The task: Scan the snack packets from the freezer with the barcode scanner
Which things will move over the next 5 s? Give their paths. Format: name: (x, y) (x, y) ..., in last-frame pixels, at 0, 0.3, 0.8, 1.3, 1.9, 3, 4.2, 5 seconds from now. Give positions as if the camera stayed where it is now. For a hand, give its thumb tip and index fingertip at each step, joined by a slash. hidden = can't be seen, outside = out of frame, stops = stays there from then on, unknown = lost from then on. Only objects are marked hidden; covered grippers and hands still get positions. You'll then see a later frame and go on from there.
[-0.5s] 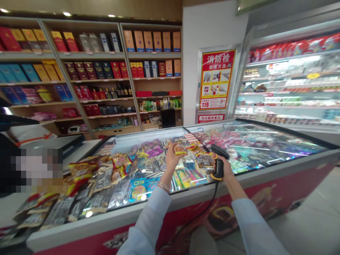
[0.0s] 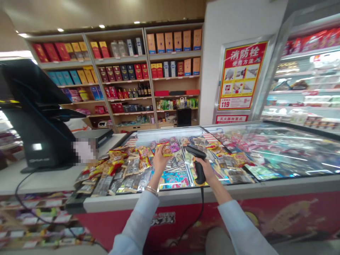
black and yellow barcode scanner: (198, 162) (177, 171) (174, 172) (172, 171) (154, 164) (163, 167) (249, 163) (249, 163)
yellow and red snack packet: (165, 149) (151, 156) (150, 158) (145, 159) (129, 157) hidden hidden hidden
left hand: (173, 156)/(166, 145) (158, 163)/(153, 152) (156, 164)/(152, 154) (151, 165)/(148, 154) (131, 164)/(134, 156) (133, 167)/(134, 157) (203, 156)/(204, 151) (206, 157)/(202, 152)
right hand: (194, 158)/(194, 161) (172, 168)/(173, 172) (169, 169)/(172, 176) (168, 168)/(169, 173) (151, 160)/(151, 165) (161, 162)/(160, 165) (246, 157)/(245, 162) (246, 158)/(243, 163)

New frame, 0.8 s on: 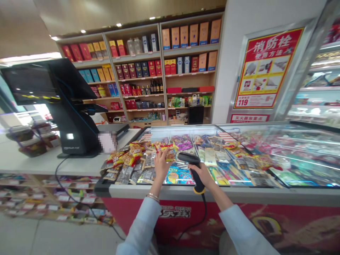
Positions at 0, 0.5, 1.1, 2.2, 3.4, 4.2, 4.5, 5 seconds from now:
black and yellow barcode scanner: (193, 168) (192, 167) (171, 159) (181, 162) (277, 167) (276, 166) (276, 166) (273, 165)
yellow and red snack packet: (167, 153) (163, 153) (147, 150) hidden hidden hidden hidden hidden
clear tan-edged snack packet: hidden hidden hidden hidden (222, 151) (223, 152) (223, 153) (214, 149)
left hand: (173, 159)/(169, 149) (167, 160)/(165, 149) (149, 157)/(151, 149) (151, 160)/(151, 151) (221, 155)/(222, 149) (223, 156)/(219, 150) (224, 158)/(217, 147) (215, 157)/(213, 145)
right hand: (189, 165)/(191, 171) (188, 164)/(188, 169) (169, 155)/(169, 159) (179, 157)/(178, 160) (274, 160)/(272, 164) (272, 160)/(269, 165) (272, 160)/(270, 165) (269, 159)/(268, 163)

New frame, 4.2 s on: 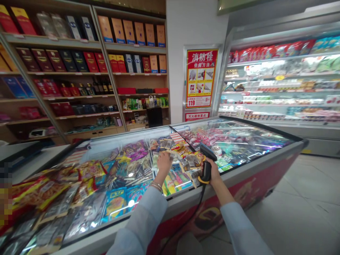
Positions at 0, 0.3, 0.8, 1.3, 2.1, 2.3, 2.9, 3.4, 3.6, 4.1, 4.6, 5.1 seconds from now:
black and yellow barcode scanner: (207, 161) (207, 162) (204, 162) (155, 178) (133, 187) (132, 186) (131, 185) (92, 188) (88, 195) (89, 195) (89, 194) (116, 178)
clear tan-edged snack packet: (171, 156) (171, 157) (160, 156) (125, 161) (99, 168) (98, 168) (80, 167) outside outside outside outside hidden
left hand: (170, 161)/(167, 155) (171, 162)/(165, 151) (162, 166)/(160, 152) (127, 171)/(125, 154) (105, 175)/(91, 163) (104, 175)/(91, 163) (93, 172)/(75, 161) outside outside outside outside (34, 200)/(40, 189)
right hand: (205, 157)/(203, 162) (204, 157)/(204, 162) (201, 157)/(201, 160) (151, 173)/(150, 176) (127, 182)/(130, 186) (127, 182)/(129, 187) (126, 180)/(128, 184) (86, 184)/(87, 190) (82, 190)/(83, 196) (84, 190)/(85, 196) (85, 187)/(86, 193) (111, 174)/(112, 178)

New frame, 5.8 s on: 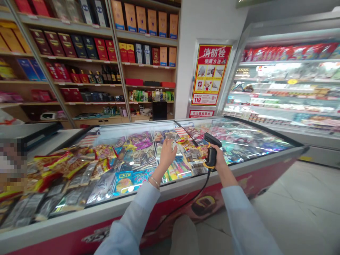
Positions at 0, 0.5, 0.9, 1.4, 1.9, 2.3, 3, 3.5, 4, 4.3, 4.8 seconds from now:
black and yellow barcode scanner: (212, 149) (214, 153) (214, 153) (207, 153) (182, 155) (180, 157) (139, 157) (115, 167) stops
yellow and red snack packet: (182, 141) (184, 138) (185, 140) (173, 138) (156, 136) (154, 137) (52, 134) (36, 161) (61, 159) (59, 158) (58, 161)
left hand: (175, 146)/(174, 140) (184, 142)/(182, 133) (186, 141)/(185, 136) (173, 135)/(172, 136) (153, 135)/(153, 134) (150, 136)/(150, 133) (51, 136)/(49, 130) (39, 159)/(32, 150) (78, 159)/(78, 149) (77, 159)/(77, 149) (73, 170)/(74, 156)
right hand: (210, 144)/(209, 146) (212, 148)/(212, 151) (213, 148)/(212, 152) (204, 148)/(203, 152) (180, 151)/(179, 155) (177, 152)/(176, 157) (135, 153)/(135, 158) (113, 161)/(113, 167) stops

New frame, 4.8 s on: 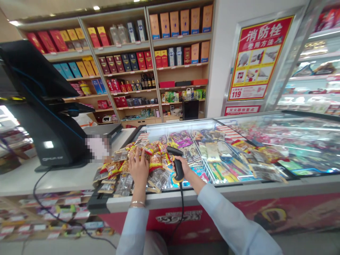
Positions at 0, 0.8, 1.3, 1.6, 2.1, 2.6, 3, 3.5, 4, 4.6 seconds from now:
black and yellow barcode scanner: (177, 160) (222, 156) (295, 160) (299, 159) (293, 160) (295, 161) (294, 160) (261, 157) (241, 162) (240, 166)
clear tan-edged snack packet: hidden hidden (258, 156) (258, 156) (252, 156) (239, 150) (230, 139) (201, 144) (201, 149) (198, 149)
left hand: (146, 159)/(146, 149) (173, 152)/(169, 141) (236, 151)/(233, 142) (256, 161)/(258, 152) (252, 160)/(250, 157) (243, 157)/(247, 151) (236, 145)/(237, 135) (206, 151)/(194, 137) (202, 155)/(197, 142) (199, 154)/(194, 142)
right hand: (174, 156)/(174, 162) (219, 151)/(217, 154) (290, 153)/(287, 159) (295, 153)/(294, 158) (290, 154)/(286, 160) (291, 155)/(288, 162) (290, 155)/(289, 160) (257, 151)/(256, 156) (236, 157)/(236, 161) (234, 161)/(235, 165)

